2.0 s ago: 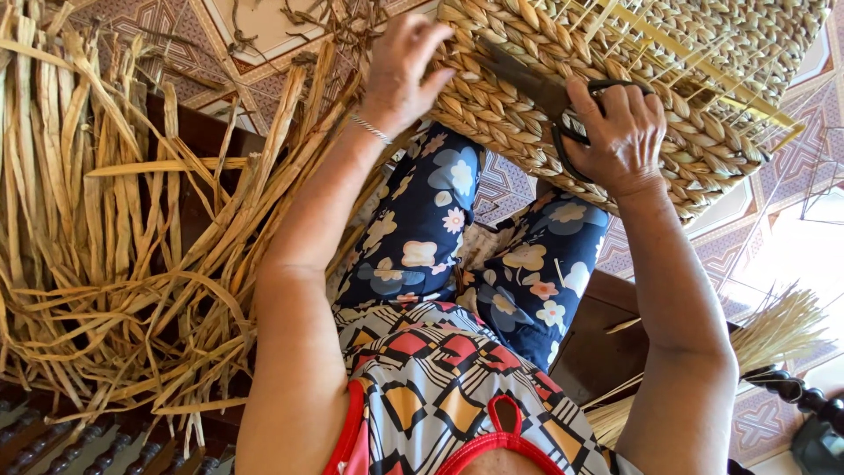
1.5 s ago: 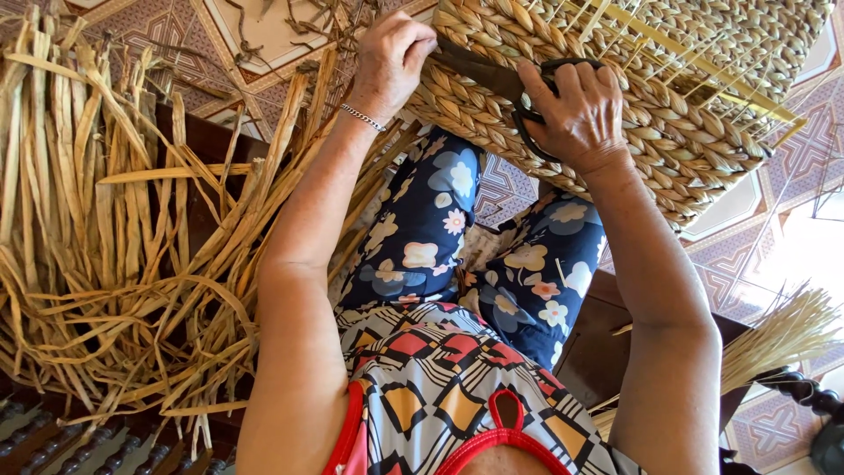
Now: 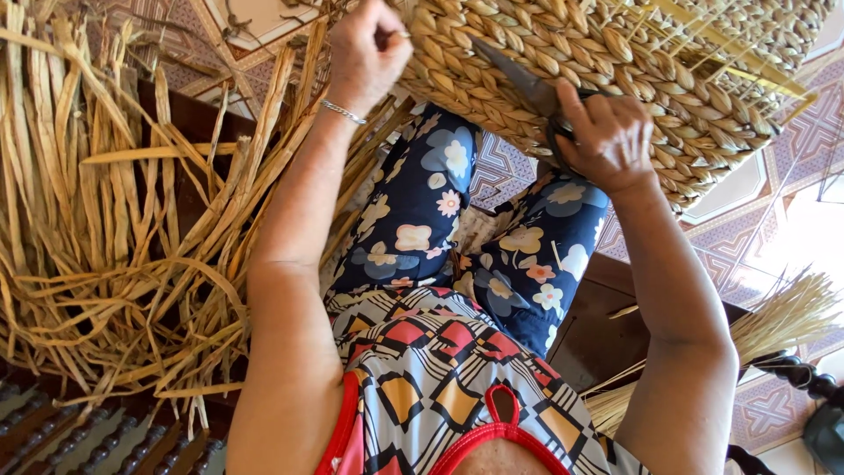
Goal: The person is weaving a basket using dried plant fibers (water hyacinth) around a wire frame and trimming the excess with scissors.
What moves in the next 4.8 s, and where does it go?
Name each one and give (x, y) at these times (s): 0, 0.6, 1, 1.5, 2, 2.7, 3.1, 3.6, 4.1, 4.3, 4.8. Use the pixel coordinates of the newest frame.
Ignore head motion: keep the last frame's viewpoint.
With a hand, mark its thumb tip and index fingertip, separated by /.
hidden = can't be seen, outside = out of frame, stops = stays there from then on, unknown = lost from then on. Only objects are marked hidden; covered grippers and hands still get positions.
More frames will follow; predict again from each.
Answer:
woven water hyacinth basket: (600, 86) (566, 85) (566, 85) (566, 85) (566, 85) (584, 85) (605, 59) (587, 60) (618, 96) (620, 89) (595, 76)
large black-handled scissors: (546, 100) (529, 107) (520, 120) (464, 125) (452, 134) (692, 174) (711, 178) (752, 199) (474, 90) (463, 61) (622, 97)
left hand: (399, 22)/(395, 30) (386, 48)/(388, 55) (395, 90)/(394, 84) (398, 90)/(398, 94) (404, 90)/(403, 94) (439, 24)/outside outside outside outside outside outside
right hand: (552, 121)/(564, 85) (541, 135)/(548, 94) (515, 160)/(532, 110) (455, 131)/(496, 169) (431, 136)/(442, 134) (680, 163)/(709, 156) (722, 174)/(717, 158) (672, 224)/(798, 191) (449, 132)/(540, 68) (436, 130)/(513, 47) (590, 140)/(646, 106)

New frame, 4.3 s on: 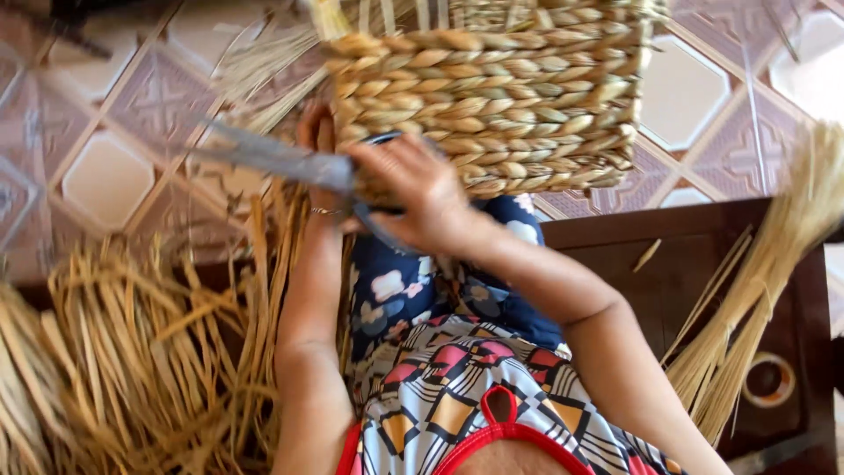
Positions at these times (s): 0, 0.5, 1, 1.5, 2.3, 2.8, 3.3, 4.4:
woven water hyacinth basket: (481, 95) (446, 106) (462, 109) (475, 120) (469, 125) (462, 123) (453, 116) (471, 111)
large black-handled scissors: (330, 172) (502, 91) (439, 118) (532, 99) (542, 196) (518, 191) (628, 216) (606, 205)
left hand: (321, 123)/(318, 102) (377, 62)/(367, 57) (361, 81)/(360, 80) (387, 103)/(389, 93) (457, 158)/(452, 159) (462, 161)/(454, 165) (548, 153)/(563, 147) (578, 106)/(582, 109)
right hand: (349, 223)/(352, 143) (504, 135)/(525, 85) (453, 142)/(454, 98) (522, 140)/(541, 95) (549, 218)/(563, 176) (519, 222)/(539, 174) (592, 242)/(642, 207) (585, 229)/(627, 197)

